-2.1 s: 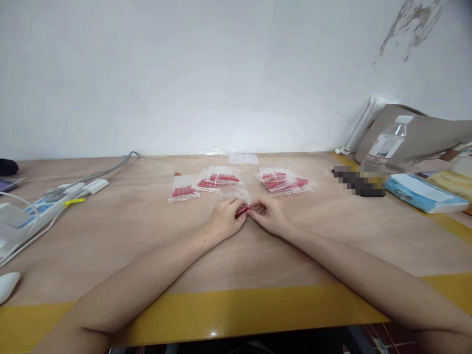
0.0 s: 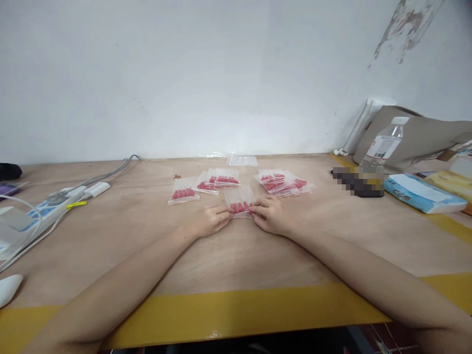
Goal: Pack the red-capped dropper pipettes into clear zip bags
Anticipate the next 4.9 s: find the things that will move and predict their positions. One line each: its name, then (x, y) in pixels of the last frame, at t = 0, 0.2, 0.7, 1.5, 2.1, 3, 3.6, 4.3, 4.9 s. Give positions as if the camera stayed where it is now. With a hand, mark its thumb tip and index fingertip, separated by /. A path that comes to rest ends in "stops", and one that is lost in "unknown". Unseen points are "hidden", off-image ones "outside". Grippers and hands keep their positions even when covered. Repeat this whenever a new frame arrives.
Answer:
zip bag of red-capped pipettes: (240, 203) (240, 202) (241, 202) (239, 200) (239, 199) (252, 198) (234, 172) (235, 177) (235, 177)
zip bag of red-capped pipettes: (184, 190) (184, 190) (184, 190) (184, 190) (184, 190) (182, 191) (182, 195) (219, 218) (236, 205)
left hand: (230, 218)/(234, 219) (231, 217)/(233, 219) (230, 216)/(233, 217) (233, 212)/(234, 212) (245, 212)/(245, 213) (208, 194)/(206, 187) (195, 203)/(186, 192) (226, 238)/(225, 215) (231, 226)/(235, 221)
right hand: (255, 214)/(248, 213) (255, 211)/(252, 214) (263, 216)/(258, 212) (256, 208)/(256, 212) (249, 210)/(248, 212) (271, 200)/(269, 201) (248, 170)/(249, 172) (247, 222)/(242, 212) (255, 217)/(253, 220)

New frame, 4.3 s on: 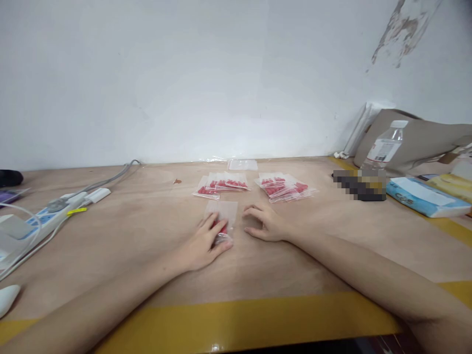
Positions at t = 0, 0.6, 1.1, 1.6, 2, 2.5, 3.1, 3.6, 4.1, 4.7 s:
zip bag of red-capped pipettes: (236, 182) (236, 182) (236, 182) (236, 182) (236, 182) (236, 182) (238, 182) (215, 186) hidden hidden
zip bag of red-capped pipettes: (221, 223) (238, 210) (243, 208) (243, 206) (240, 205) (245, 208) (245, 209) (262, 178) (215, 188) (213, 186)
pile of bagged pipettes: (216, 185) (216, 185) (216, 185) (216, 185) (216, 185) (216, 185) (214, 184) (192, 189) (176, 193) (181, 192)
left hand: (228, 243)/(227, 220) (233, 232)/(237, 227) (233, 221)/(235, 221) (234, 217)/(234, 219) (233, 217)/(233, 218) (234, 219)/(232, 221) (244, 191)/(244, 182) (222, 194)/(222, 187) (213, 200)/(205, 180) (230, 201)/(230, 198)
right hand: (249, 227)/(243, 217) (257, 222)/(255, 225) (260, 217)/(259, 220) (259, 213)/(260, 213) (235, 214)/(238, 217) (259, 214)/(265, 216) (258, 217)/(249, 212) (265, 177)/(259, 177) (225, 195)/(220, 190) (257, 185)/(250, 186)

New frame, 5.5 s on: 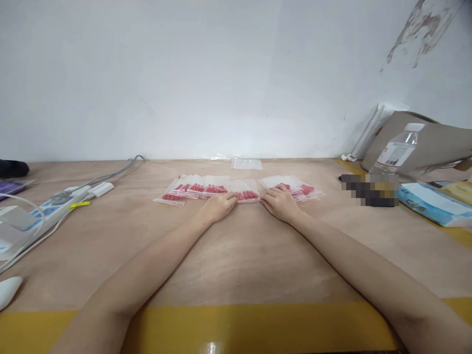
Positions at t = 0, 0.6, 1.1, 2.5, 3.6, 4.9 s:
zip bag of red-capped pipettes: (244, 191) (246, 189) (245, 191) (226, 187) (221, 185) (221, 185)
zip bag of red-capped pipettes: hidden hidden (273, 184) (254, 190) (251, 189) (237, 187)
zip bag of red-capped pipettes: hidden hidden hidden hidden (278, 186) (264, 189)
left hand: (237, 201)/(237, 203) (252, 201)/(252, 200) (250, 199)/(248, 202) (247, 204)/(247, 197) (256, 201)/(256, 201) (248, 189)/(252, 187)
right hand: (262, 198)/(264, 202) (257, 199)/(259, 201) (261, 198)/(262, 201) (259, 199)/(254, 199) (263, 199)/(264, 202) (272, 198)/(272, 192)

